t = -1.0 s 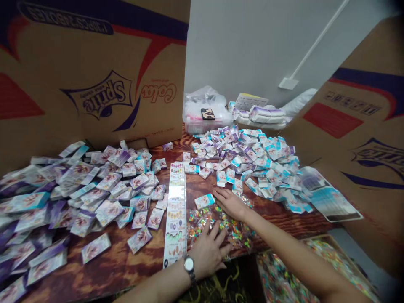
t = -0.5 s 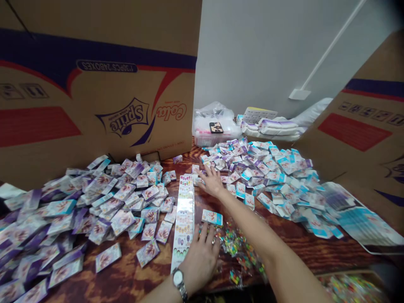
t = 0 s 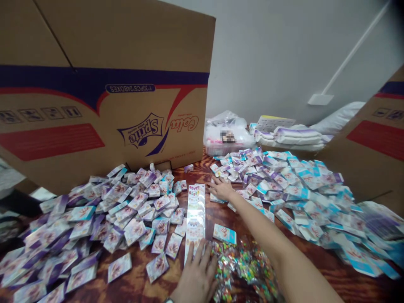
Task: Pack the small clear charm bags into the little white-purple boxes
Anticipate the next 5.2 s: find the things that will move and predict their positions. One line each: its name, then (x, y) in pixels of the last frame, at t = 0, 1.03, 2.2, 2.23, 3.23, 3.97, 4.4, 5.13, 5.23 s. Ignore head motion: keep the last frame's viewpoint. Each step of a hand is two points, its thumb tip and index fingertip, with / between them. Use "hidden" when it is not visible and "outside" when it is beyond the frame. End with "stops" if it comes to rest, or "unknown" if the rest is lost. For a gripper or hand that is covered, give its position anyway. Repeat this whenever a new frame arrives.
colorful sticker sheet: (195, 234) (195, 234) hidden hidden (195, 246) (183, 282) (194, 267) (198, 279) (197, 273)
left hand: (218, 280)/(219, 257) (199, 254)/(200, 234) (175, 257)/(175, 228) (175, 258)/(175, 229) (201, 277)/(205, 257) (183, 244)/(192, 245) (204, 288)/(207, 279) (195, 272)/(203, 262) (199, 280)/(201, 258)
right hand: (208, 190)/(207, 185) (187, 172)/(186, 168) (189, 257)/(180, 245) (189, 257)/(180, 245) (197, 235)/(196, 213) outside (206, 254)/(197, 243) (201, 279)/(196, 268) (202, 278)/(196, 265)

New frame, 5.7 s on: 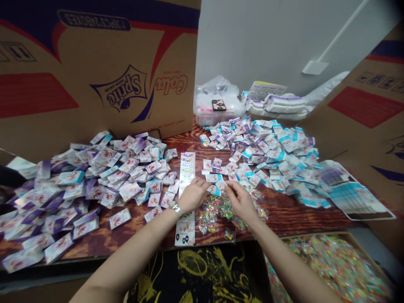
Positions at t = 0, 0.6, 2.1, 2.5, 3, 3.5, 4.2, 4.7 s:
small white-blue box: (214, 190) hidden (192, 211) (192, 209) (194, 207) (195, 204) (195, 208) (193, 209)
left hand: (210, 193)/(214, 187) (205, 177)/(210, 171) (200, 225)/(201, 207) (198, 216)/(198, 201) (193, 216)/(195, 195) (190, 214)/(194, 193) (190, 214)/(195, 197) (191, 211)/(190, 191)
right hand: (226, 189)/(222, 187) (227, 186)/(224, 188) (208, 205)/(203, 206) (207, 208)/(197, 207) (202, 202)/(200, 199) (202, 212)/(195, 205) (200, 204)/(197, 200) (199, 211)/(190, 201)

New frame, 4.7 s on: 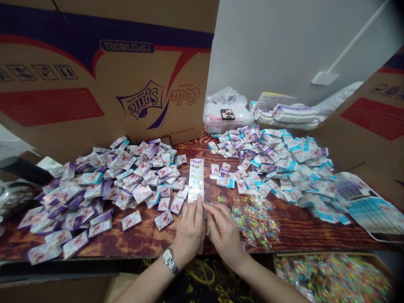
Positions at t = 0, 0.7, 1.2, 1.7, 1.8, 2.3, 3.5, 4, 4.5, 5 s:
small white-blue box: (225, 182) (225, 182) (225, 182) (225, 182) (225, 182) (225, 182) (230, 181) (217, 184) (196, 207) (198, 205)
small clear charm bag: hidden hidden hidden hidden hidden hidden hidden (233, 191) (206, 199) (205, 197)
left hand: (201, 217)/(202, 197) (153, 173)/(143, 158) (192, 208)/(201, 213) (201, 218)/(207, 216) (203, 219)/(207, 215) (195, 209)/(202, 210) (228, 186)/(232, 183) (214, 183)/(216, 190) (193, 196)/(198, 200) (194, 204)/(196, 195)
right hand: (210, 217)/(202, 206) (194, 199)/(192, 183) (197, 197)/(193, 193) (208, 197)/(201, 192) (208, 201)/(200, 194) (201, 219)/(196, 217) (223, 201)/(222, 196) (235, 195)/(231, 192) (213, 205)/(204, 204) (208, 198)/(208, 196)

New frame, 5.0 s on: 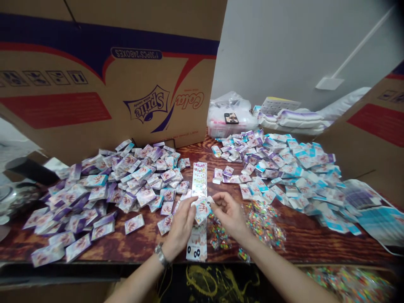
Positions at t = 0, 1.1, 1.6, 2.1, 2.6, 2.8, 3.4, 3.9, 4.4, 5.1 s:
colorful sticker sheet: (199, 219) (199, 219) (199, 219) (199, 219) (199, 219) (199, 219) (198, 211) (189, 234) (193, 219) (198, 219)
left hand: (197, 209)/(200, 200) (200, 219)/(207, 204) (199, 219)/(202, 199) (198, 219)/(200, 200) (191, 215)/(196, 195) (165, 182)/(165, 163) (204, 236)/(208, 219) (189, 208)/(196, 205) (203, 229)/(204, 216) (202, 226)/(200, 213)
right hand: (212, 204)/(212, 201) (210, 209)/(207, 203) (209, 209)/(203, 206) (209, 213)/(207, 203) (206, 213)/(201, 201) (205, 199)/(202, 185) (197, 202)/(193, 195) (203, 254)/(193, 254) (206, 222)/(196, 217) (203, 219)/(200, 214)

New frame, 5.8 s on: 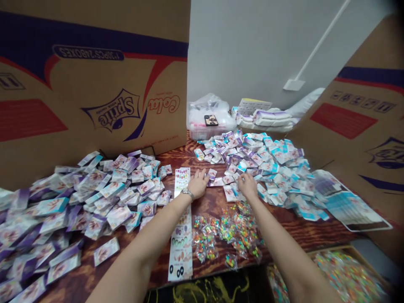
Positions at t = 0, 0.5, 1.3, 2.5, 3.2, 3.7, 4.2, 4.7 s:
small white-purple box: (203, 173) (199, 180) (192, 196) (179, 231) (187, 235) (179, 234) (177, 235) (180, 231)
left hand: (204, 185)/(210, 176) (204, 206)/(203, 201) (189, 205)/(185, 196) (175, 225)/(182, 219) (187, 245)/(193, 233) (179, 244)/(182, 221) (179, 246)/(182, 221) (179, 240)/(182, 219)
right hand: (238, 176)/(235, 178) (212, 177)/(211, 178) (200, 224)/(196, 224) (199, 216)/(196, 211) (196, 225)/(195, 225) (202, 227)/(193, 233) (200, 239)/(187, 245) (193, 234)/(182, 233)

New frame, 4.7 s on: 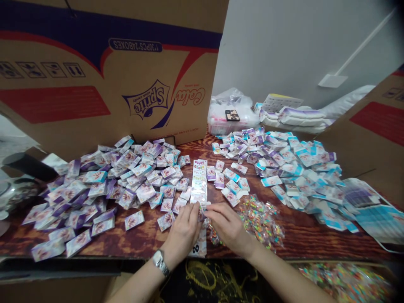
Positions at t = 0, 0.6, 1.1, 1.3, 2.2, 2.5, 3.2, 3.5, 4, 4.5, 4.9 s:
left hand: (198, 221)/(203, 203) (201, 219)/(204, 199) (200, 217)/(204, 199) (202, 218)/(207, 201) (200, 217)/(201, 197) (201, 217)/(199, 197) (190, 206)/(191, 189) (198, 219)/(207, 226) (199, 218)/(207, 218) (205, 231)/(206, 219) (198, 215)/(204, 220)
right hand: (214, 216)/(204, 213) (212, 213)/(208, 206) (213, 212)/(208, 201) (215, 210)/(209, 202) (210, 209)/(204, 206) (207, 219)/(200, 206) (198, 206)/(196, 188) (202, 201)/(198, 198) (211, 209)/(203, 204) (209, 230)/(196, 222) (206, 220)/(201, 218)

